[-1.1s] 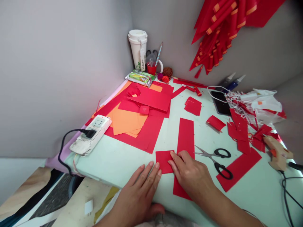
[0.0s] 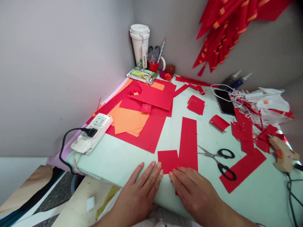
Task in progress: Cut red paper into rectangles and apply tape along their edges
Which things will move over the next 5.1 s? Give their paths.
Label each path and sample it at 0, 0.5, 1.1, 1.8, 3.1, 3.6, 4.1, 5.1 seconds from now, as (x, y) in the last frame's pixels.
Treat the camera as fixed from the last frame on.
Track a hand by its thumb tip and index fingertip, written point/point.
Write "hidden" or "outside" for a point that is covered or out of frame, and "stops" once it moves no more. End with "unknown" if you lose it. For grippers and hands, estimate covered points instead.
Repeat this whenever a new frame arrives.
small folded red paper rectangle: (168, 161) (168, 161) (168, 161) (168, 161) (172, 156) (179, 160) stops
black-handled scissors: (215, 158) (215, 158) (215, 158) (215, 158) (214, 156) (214, 156) (214, 157) (206, 166)
left hand: (161, 200)/(163, 175) (161, 204)/(165, 174) (159, 209)/(166, 176) (167, 209)/(170, 174) (169, 168)/(174, 152) stops
right hand: (181, 185)/(170, 176) (189, 185)/(178, 177) (183, 184)/(177, 174) (183, 184)/(175, 175) (216, 159)/(216, 145) (227, 169)/(220, 155) (227, 169)/(224, 167) unknown

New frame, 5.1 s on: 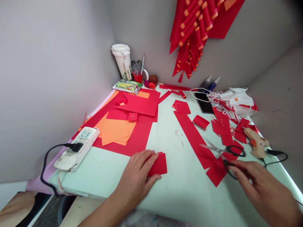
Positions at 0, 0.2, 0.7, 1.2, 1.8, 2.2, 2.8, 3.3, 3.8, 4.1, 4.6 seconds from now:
black-handled scissors: (193, 165) (191, 167) (187, 166) (180, 171) (179, 169) (180, 169) (179, 172) (173, 173) (175, 174) stops
left hand: (158, 173)/(158, 155) (158, 173)/(158, 154) (158, 174)/(157, 155) (159, 174)/(159, 159) (167, 203)/(166, 162) (168, 205)/(168, 161) (168, 205)/(168, 161) (168, 205)/(167, 162) (169, 207)/(167, 161) stops

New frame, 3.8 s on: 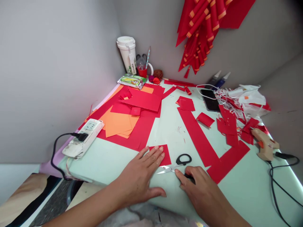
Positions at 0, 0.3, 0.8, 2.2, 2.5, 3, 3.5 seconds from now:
small folded red paper rectangle: (162, 155) (162, 155) (162, 155) (162, 155) (159, 156) (160, 155) (182, 137)
black-handled scissors: (175, 168) (174, 168) (173, 169) hidden (176, 135) (169, 134) (169, 134)
left hand: (166, 198)/(167, 156) (167, 199)/(167, 155) (168, 199)/(168, 155) (159, 163)/(161, 149) (161, 160)/(153, 147) (157, 156)/(156, 148) (180, 136)/(176, 137)

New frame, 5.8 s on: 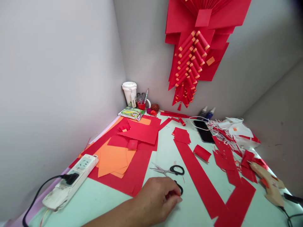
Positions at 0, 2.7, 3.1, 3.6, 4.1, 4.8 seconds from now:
long red paper strip: (199, 177) (199, 177) (194, 168) (191, 174) (182, 183) (191, 196)
black-handled scissors: (168, 173) (169, 175) (172, 181) (171, 177) (162, 179) (168, 181)
left hand: (179, 201)/(181, 200) (182, 216)/(186, 186) (178, 198)/(177, 185) (176, 193)/(171, 183) (159, 172)/(160, 171) (167, 191)/(166, 184)

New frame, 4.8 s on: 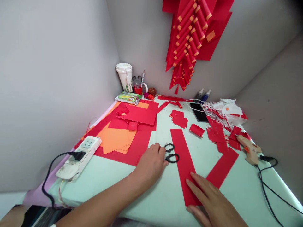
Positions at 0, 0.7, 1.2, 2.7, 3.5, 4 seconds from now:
long red paper strip: (185, 163) (184, 168) (182, 168) (174, 176) (188, 183) (200, 189)
black-handled scissors: (166, 153) (161, 145) (143, 135) (132, 147) stops
left hand: (165, 161)/(164, 156) (157, 150)/(157, 151) (142, 137)/(142, 137) (175, 196)/(179, 199) (163, 174)/(162, 157) (184, 200)/(186, 187)
right hand: (190, 203)/(188, 182) (190, 216)/(186, 190) (182, 212)/(183, 189) (190, 203)/(188, 188) unknown

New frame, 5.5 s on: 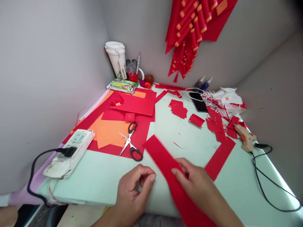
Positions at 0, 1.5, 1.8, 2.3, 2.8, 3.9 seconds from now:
long red paper strip: (174, 178) (213, 173) (198, 164) (201, 160) (170, 163) (169, 158)
left hand: (152, 175)/(153, 180) (150, 178)/(152, 183) (151, 172)/(151, 177) (154, 163)/(157, 154) (167, 177)/(174, 174) (168, 174)/(170, 162)
right hand: (182, 165)/(179, 162) (205, 161)/(205, 159) (199, 158)/(196, 159) (193, 147)/(194, 145) (182, 179)/(175, 172) (176, 161)/(174, 150)

